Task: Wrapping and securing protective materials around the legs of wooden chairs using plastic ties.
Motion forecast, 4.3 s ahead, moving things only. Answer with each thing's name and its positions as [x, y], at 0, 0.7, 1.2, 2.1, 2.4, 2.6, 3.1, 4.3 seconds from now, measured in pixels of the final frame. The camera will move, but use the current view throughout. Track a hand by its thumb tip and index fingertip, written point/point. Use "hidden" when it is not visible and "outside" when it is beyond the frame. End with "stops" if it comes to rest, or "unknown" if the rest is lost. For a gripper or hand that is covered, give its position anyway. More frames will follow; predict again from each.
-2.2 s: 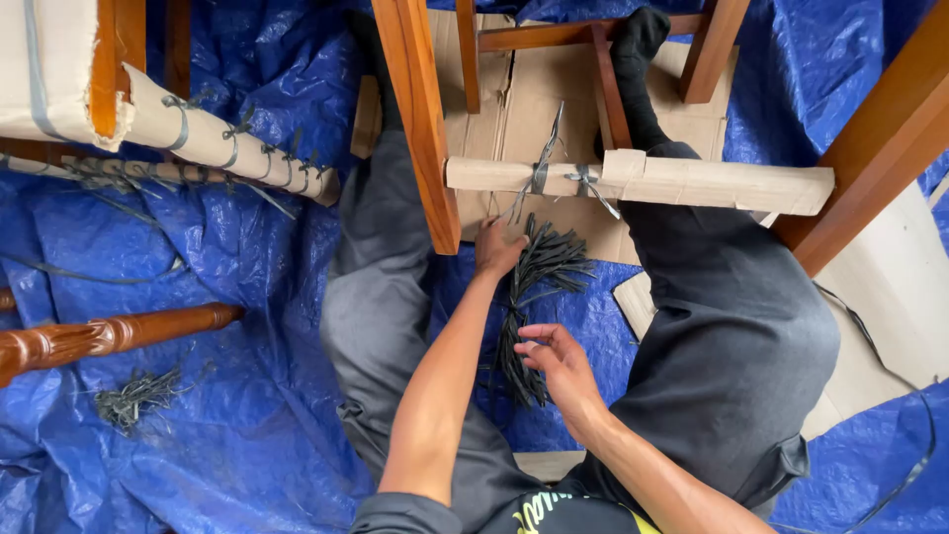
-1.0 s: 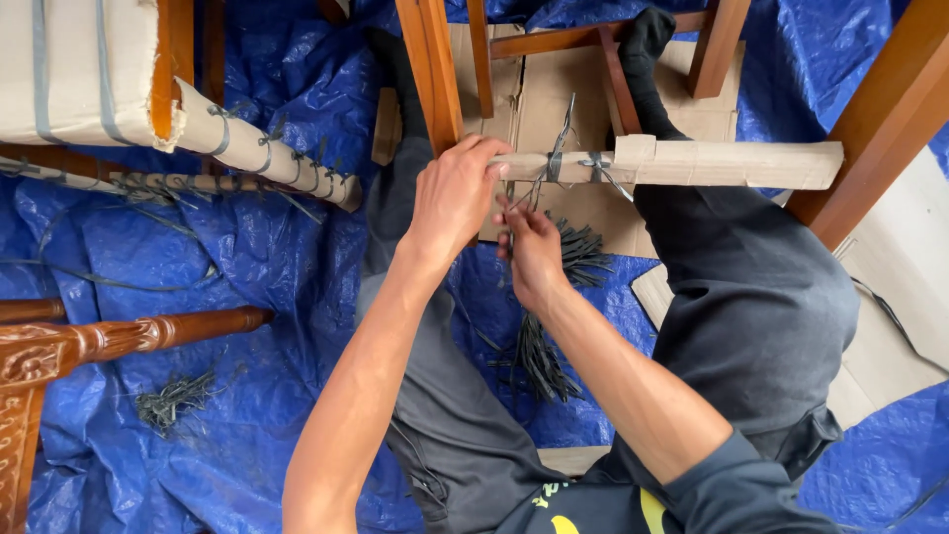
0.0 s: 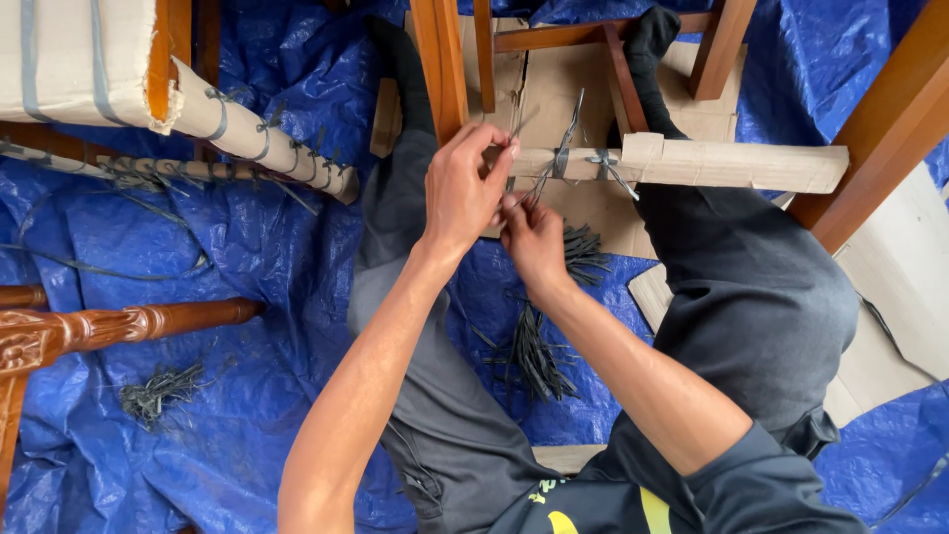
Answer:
gray plastic tie: [512, 160] [512, 131] [511, 151] [510, 160] [514, 163] [503, 175] [517, 158] [515, 165]
left hand: [514, 150]/[505, 148] [501, 168]/[505, 157] [508, 163]/[509, 143] [499, 183]/[498, 182] [496, 182]/[494, 183] [496, 183]/[495, 183] [493, 205]/[491, 192] [491, 217]/[491, 221]
right hand: [507, 198]/[494, 206] [535, 67]/[519, 84] [526, 205]/[531, 190] [490, 260]/[486, 251] [495, 271]/[493, 265] [522, 182]/[502, 158] [526, 116]/[531, 114] [517, 140]/[518, 136]

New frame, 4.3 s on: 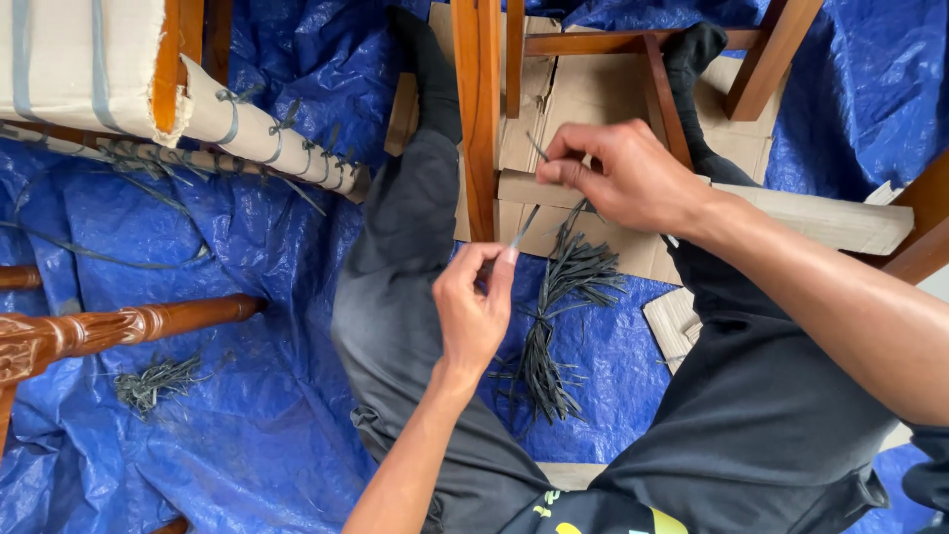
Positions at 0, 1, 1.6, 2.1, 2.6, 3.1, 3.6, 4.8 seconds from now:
gray plastic tie: [540, 196] [546, 185] [544, 174] [545, 177] [547, 166] [542, 173] [538, 165] [550, 171]
left hand: [509, 247]/[508, 250] [529, 185]/[533, 151] [514, 201]/[510, 203] [527, 204]/[521, 202] [537, 168]/[526, 160] [515, 173]/[521, 145] [535, 174]/[523, 151] [518, 196]/[514, 193]
right hand: [546, 171]/[547, 165] [558, 192]/[549, 178] [578, 135]/[578, 126] [552, 143]/[557, 146] [541, 167]/[545, 166] [542, 165]/[543, 173] [556, 173]/[549, 156] [576, 145]/[586, 137]

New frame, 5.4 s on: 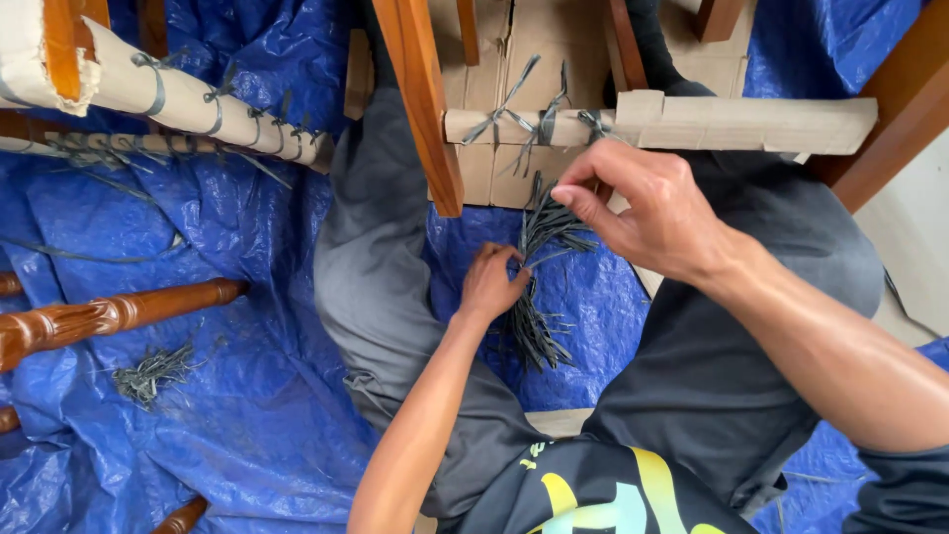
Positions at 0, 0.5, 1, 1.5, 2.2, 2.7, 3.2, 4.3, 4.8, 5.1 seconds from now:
bundle of dark plastic ties: [525, 270] [534, 265] [551, 268] [558, 262] [562, 246] [548, 280] stops
gray plastic tie: hidden hidden hidden hidden [665, 151] [653, 161] [596, 188] [536, 226] [545, 224] [550, 223]
left hand: [525, 270]/[516, 255] [546, 262]/[527, 245] [563, 268]/[539, 236] [562, 270]/[541, 237] [546, 264]/[543, 230] [537, 253]/[538, 230] [479, 235]/[486, 227] [541, 236]/[528, 228] [545, 236]/[535, 223] [546, 233]/[535, 220]
right hand: [559, 198]/[570, 187] [577, 217]/[585, 212] [558, 231]/[562, 220] [557, 222]/[566, 219] [654, 155]/[653, 170] [666, 150]/[672, 148] [667, 153]/[675, 149] [547, 250]/[556, 238] [560, 227]/[560, 215] [557, 231]/[561, 222]

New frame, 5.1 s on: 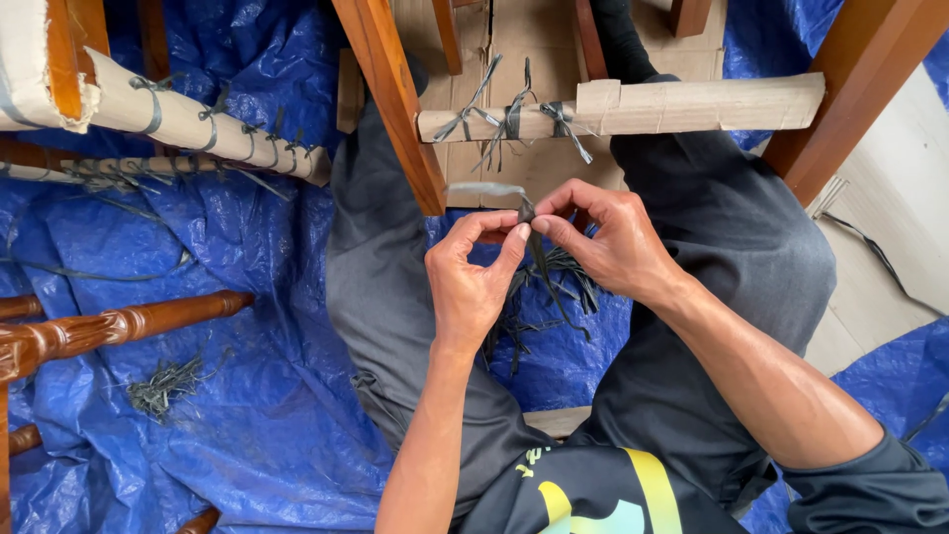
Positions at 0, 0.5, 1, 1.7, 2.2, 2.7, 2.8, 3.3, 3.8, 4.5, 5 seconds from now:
gray plastic tie: [529, 217] [532, 218] [532, 221] [588, 163] [854, 199] [561, 257] [569, 241] [633, 154] [633, 139] [661, 119] [654, 118]
thin gray plastic strip: hidden hidden hidden [482, 224] [467, 260] hidden hidden hidden hidden hidden hidden
left hand: [524, 226]/[514, 215] [524, 228]/[515, 218] [528, 231]/[516, 224] [473, 225]/[470, 229] [478, 268]/[471, 269] [598, 134]/[608, 96] [633, 130]/[640, 83] [638, 127]/[638, 99] [642, 99]/[632, 82] [637, 118]/[646, 102] [633, 116]/[640, 100]
right hand: [536, 224]/[541, 215] [538, 227]/[541, 219] [542, 230]/[547, 224] [598, 171]/[600, 172] outside/[906, 185] [574, 212]/[575, 226] [584, 193]/[586, 210] [646, 133]/[637, 128] [651, 120]/[634, 135] [705, 60]/[673, 86] outside

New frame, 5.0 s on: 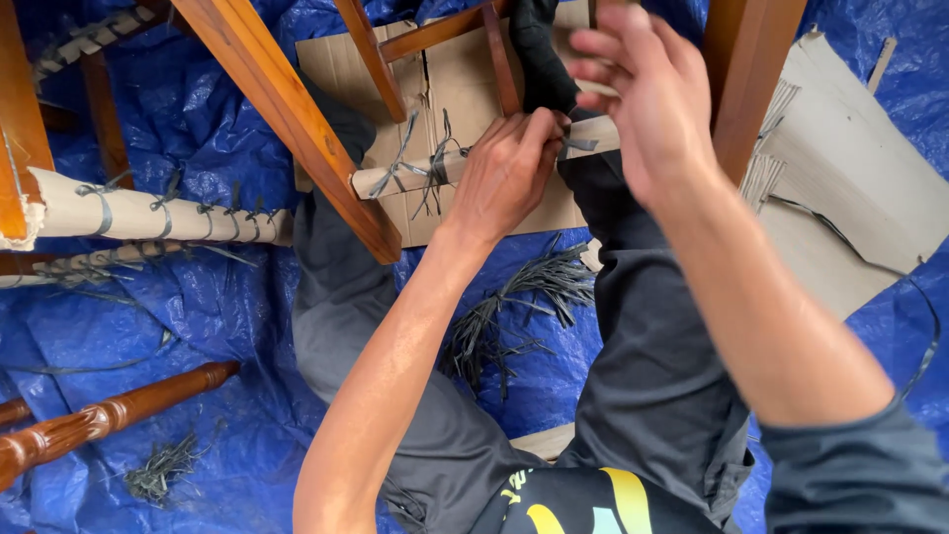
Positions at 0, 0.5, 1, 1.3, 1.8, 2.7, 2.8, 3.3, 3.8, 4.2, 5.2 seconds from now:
gray plastic tie: [571, 142] [566, 141] [565, 145] [562, 145] [561, 150] [564, 116] [565, 115] [552, 135] [561, 134] [557, 135] [540, 145]
left hand: [552, 143]/[553, 128] [560, 136]/[550, 130] [556, 138]/[554, 130] [558, 122]/[543, 124] [550, 128]/[540, 129] [562, 120]/[551, 110] [549, 100]/[552, 83] [531, 145]/[524, 137] [550, 122]/[565, 88] [548, 123]/[562, 126] [542, 194]/[522, 176]
right hand: [634, 14]/[602, 13] [552, 176]/[567, 135] [549, 168]/[537, 172] [547, 173]/[533, 184] [572, 196]/[573, 200] [559, 123]/[559, 141] [562, 123]/[554, 144] [569, 115]/[555, 135] [576, 137]/[577, 123] [562, 126]/[578, 122] [539, 132]/[552, 121]

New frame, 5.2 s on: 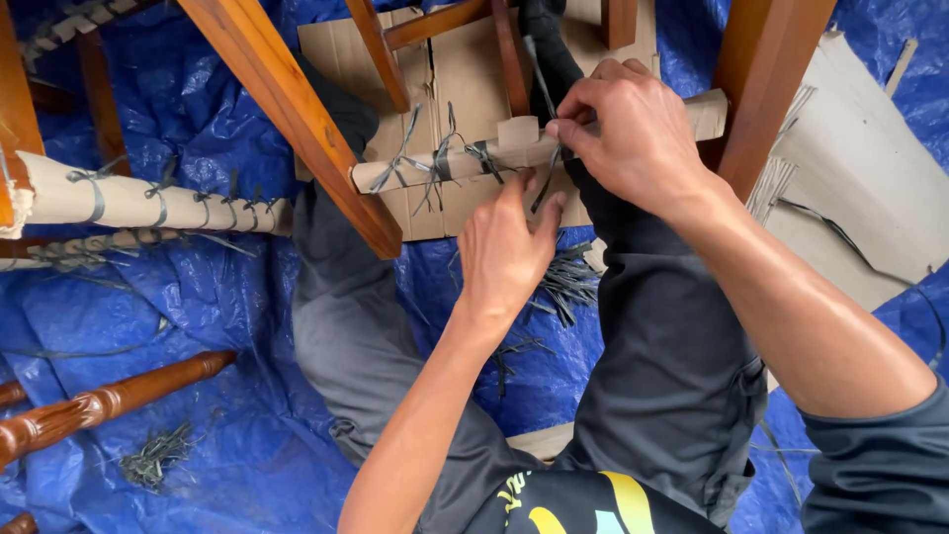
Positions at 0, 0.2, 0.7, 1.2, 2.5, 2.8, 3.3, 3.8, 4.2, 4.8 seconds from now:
gray plastic tie: [556, 144] [563, 145] [567, 141] [560, 132] [568, 149] [565, 144] [567, 136] [565, 135] [584, 130] [584, 130]
left hand: [556, 195]/[536, 175] [556, 177]/[546, 177] [542, 180]/[536, 187] [552, 98]/[536, 105] [564, 140]/[547, 104] [558, 138]/[539, 105] [557, 128]/[562, 117] [549, 144]/[542, 134] [526, 182]/[527, 164] [486, 288]/[478, 281]
right hand: [556, 130]/[569, 119] [556, 127]/[570, 113] [567, 115]/[574, 117] [561, 144]/[557, 130] [585, 143]/[584, 131] [578, 134]/[578, 109] [580, 130]/[591, 117] [597, 72]/[606, 76] [641, 64]/[660, 34] [499, 346]/[504, 336]

